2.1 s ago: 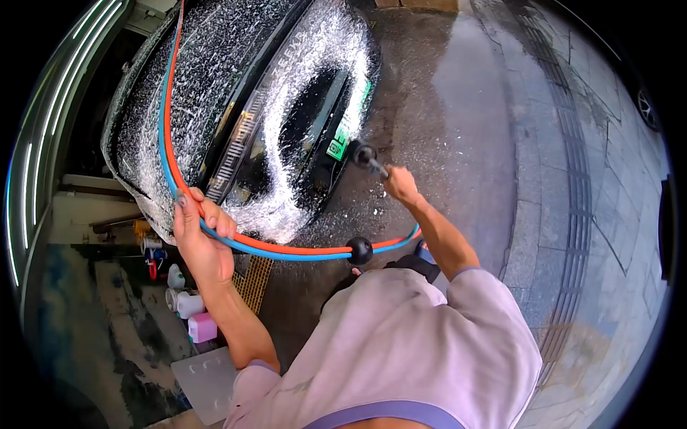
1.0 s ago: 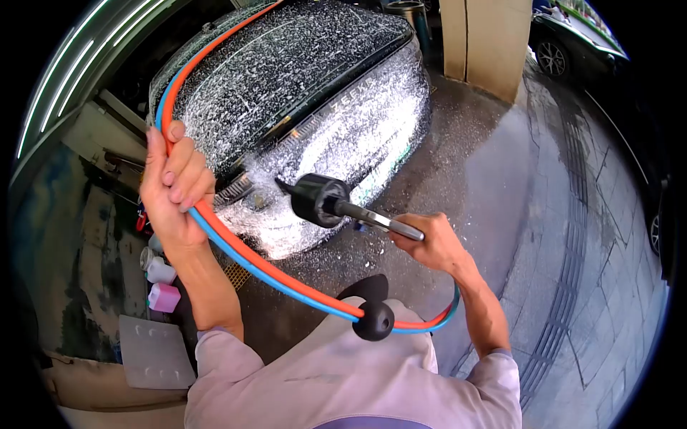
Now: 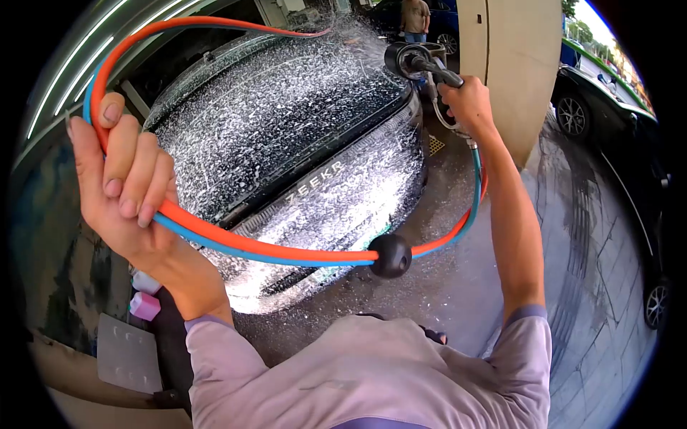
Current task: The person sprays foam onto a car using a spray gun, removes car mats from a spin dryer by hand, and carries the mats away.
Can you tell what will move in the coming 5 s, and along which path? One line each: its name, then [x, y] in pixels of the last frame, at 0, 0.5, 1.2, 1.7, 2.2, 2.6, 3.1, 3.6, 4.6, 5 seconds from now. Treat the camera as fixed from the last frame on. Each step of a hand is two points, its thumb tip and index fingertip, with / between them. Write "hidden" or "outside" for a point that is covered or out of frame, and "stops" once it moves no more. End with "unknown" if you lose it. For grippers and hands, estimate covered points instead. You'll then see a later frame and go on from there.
black foam spray gun: [425, 65] [477, 131] [435, 192] [489, 123] [483, 153] [475, 114] [466, 75] [454, 38] outside [335, 2]
orange and blue twin hose: [204, 234] [484, 247] [511, 147] [519, 90] [518, 88] [494, 73] [462, 59] [457, 80] [410, 38] [389, 37]
left hand: [76, 125]/[104, 116] [431, 113]/[458, 130] [486, 85]/[487, 97] [502, 61]/[505, 69] [500, 67]/[501, 73] [477, 61]/[479, 68] [446, 48]/[449, 52] [432, 69]/[431, 70] [407, 41]/[405, 45] [385, 41]/[384, 40]
right hand: [442, 87]/[446, 88] [497, 153]/[496, 152] [461, 201]/[453, 197] [507, 138]/[505, 136] [500, 156]/[494, 154] [493, 119]/[489, 116] [483, 75]/[480, 74] [465, 36]/[462, 34] outside [339, 1]/[340, 2]

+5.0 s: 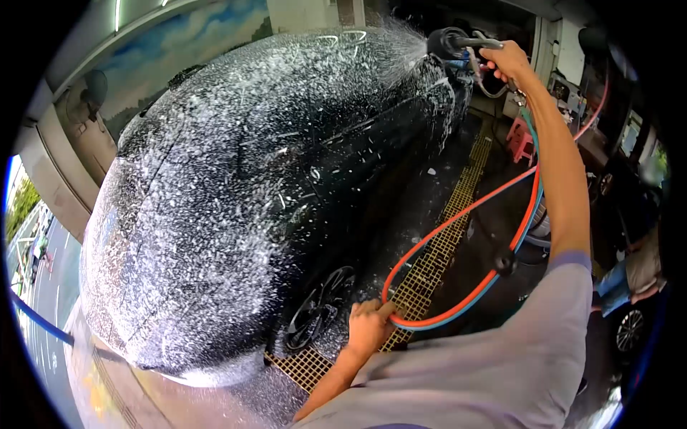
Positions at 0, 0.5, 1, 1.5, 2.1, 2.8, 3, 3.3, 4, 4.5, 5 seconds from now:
black foam spray gun: [462, 44] [470, 150] [403, 241] [460, 158] [412, 243] [414, 233] [429, 208] [462, 177] [492, 135] [504, 108] [512, 91]
orange and blue twin hose: [435, 322] [478, 269] [484, 290] [488, 278] [492, 221] [490, 209] [499, 208] [502, 209] [507, 188] [530, 165] [530, 148]
left hand: [396, 315]/[391, 313] [478, 297]/[472, 297] [472, 321]/[473, 315] [475, 318]/[474, 317] [492, 262]/[489, 262] [503, 233]/[502, 234] [496, 237]/[495, 236] [500, 228]/[497, 229] [509, 202]/[506, 204] [530, 179]/[529, 178] [529, 164]/[528, 161]
right hand: [482, 51]/[488, 59] [478, 156]/[484, 161] [439, 252]/[442, 250] [488, 174]/[493, 182] [444, 233]/[439, 229] [439, 226]/[437, 224] [446, 209]/[446, 208] [473, 181]/[475, 183] [497, 144]/[497, 147] [512, 118]/[512, 121] [516, 98]/[518, 101]

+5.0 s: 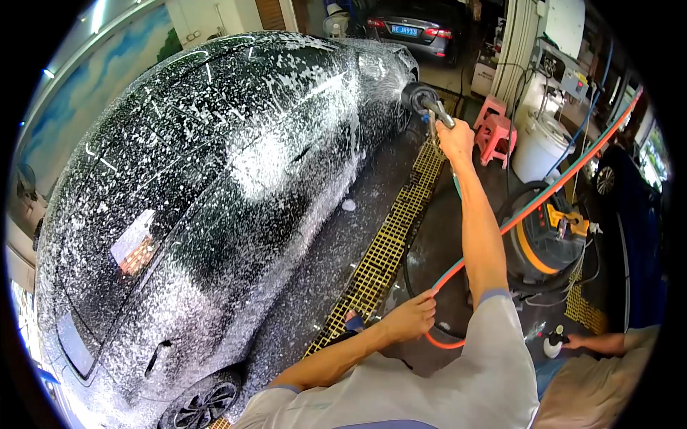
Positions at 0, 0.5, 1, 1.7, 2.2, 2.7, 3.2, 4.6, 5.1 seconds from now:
black foam spray gun: [427, 103] [355, 68] [437, 129] [441, 128] [433, 142] [440, 150] [447, 155] [493, 198] [529, 201]
orange and blue twin hose: [449, 275] [446, 216] [486, 222] [526, 232] [534, 205] [545, 214] [551, 219] [593, 163] [635, 189]
left hand: [420, 332]/[422, 322] [427, 261]/[428, 255] [477, 255]/[473, 253] [491, 275]/[489, 272] [440, 147]/[436, 144] [436, 160]/[429, 162] [440, 175]/[436, 177] [558, 125]/[555, 115] [641, 175]/[635, 165]
right hand: [438, 122]/[444, 128] [386, 86]/[393, 91] [444, 137]/[450, 144] [459, 148]/[455, 150] [450, 166]/[446, 170] [454, 172]/[450, 174] [460, 178]/[459, 186] [503, 209]/[500, 204] [540, 223]/[540, 221]

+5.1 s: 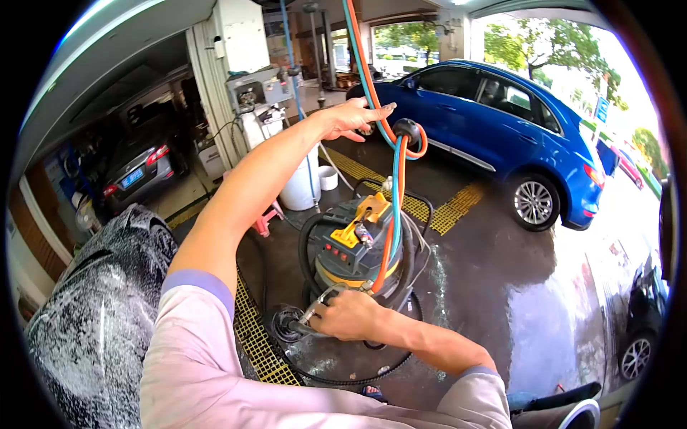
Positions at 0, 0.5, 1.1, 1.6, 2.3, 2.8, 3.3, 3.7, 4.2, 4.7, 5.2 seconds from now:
black foam spray gun: [298, 321] [352, 253] [542, 200] [429, 305] [345, 276] [343, 172] hidden hidden hidden hidden hidden
orange and blue twin hose: [397, 145] [383, 122] [335, 213] [404, 167] [358, 110] [339, 61] hidden hidden hidden hidden hidden
left hand: [391, 115]/[375, 109] [354, 115]/[348, 111] [314, 121]/[312, 115] [427, 231]/[408, 211] [372, 201]/[370, 199] [356, 76]/[355, 79] [451, 240]/[450, 237] [492, 351]/[491, 347] [538, 346]/[533, 346] [592, 413]/[595, 405] [591, 412]/[597, 402]
right hand: [330, 324]/[328, 320] [441, 273]/[436, 248] [534, 205]/[536, 205] [445, 295]/[445, 294] [395, 373]/[389, 372] outside outside outside outside outside outside

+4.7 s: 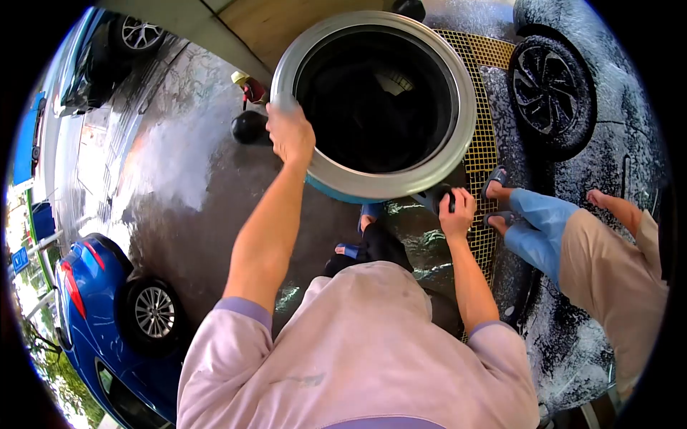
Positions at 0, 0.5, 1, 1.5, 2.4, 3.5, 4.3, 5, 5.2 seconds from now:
dark car mat with orange tag: hidden hidden hidden [362, 116] [296, 186] [165, 235] [208, 229] [226, 185] [223, 187]
dark car mat with orange tag: hidden hidden hidden hidden hidden [354, 112] [373, 123] [357, 114] [342, 81]
left hand: [296, 106]/[276, 109] [293, 108]/[267, 107] [294, 110]/[267, 109] [294, 109]/[268, 108] [246, 118]/[281, 118] [138, 271]/[136, 266] [197, 273]/[190, 268] [205, 226]/[201, 219] [204, 226]/[198, 219]
right hand: [448, 195]/[454, 188] [465, 143]/[469, 140] [382, 132]/[408, 121] [377, 110]/[382, 116] [327, 227]/[341, 184] [380, 109]/[384, 111] [372, 128]/[375, 104] [397, 112]/[400, 108] [422, 79]/[419, 70]

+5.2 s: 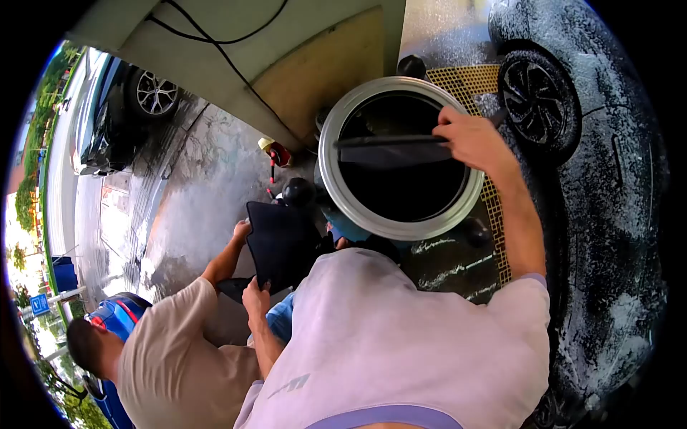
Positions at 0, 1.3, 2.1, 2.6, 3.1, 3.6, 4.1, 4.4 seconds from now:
dark car mat with orange tag: [281, 247] [280, 325] [243, 319] [222, 317] [278, 325] [280, 286] [297, 333] [308, 355]
dark car mat with orange tag: [392, 152] [393, 205] [309, 268] [244, 318] [301, 290] [319, 283] [308, 320] [317, 343]
left hand: [268, 283]/[260, 277] [248, 332]/[242, 326] [228, 328]/[226, 321] [233, 340]/[233, 335] [241, 346]/[238, 345] [303, 348]/[294, 351] [327, 358]/[323, 367] [337, 380]/[334, 388]
right hand: [447, 142]/[444, 135] [448, 234]/[450, 233] [368, 241]/[379, 218] [227, 322]/[226, 318] [256, 338]/[255, 332] [338, 150]/[341, 152] [386, 178]/[386, 166] [371, 189]/[370, 173]

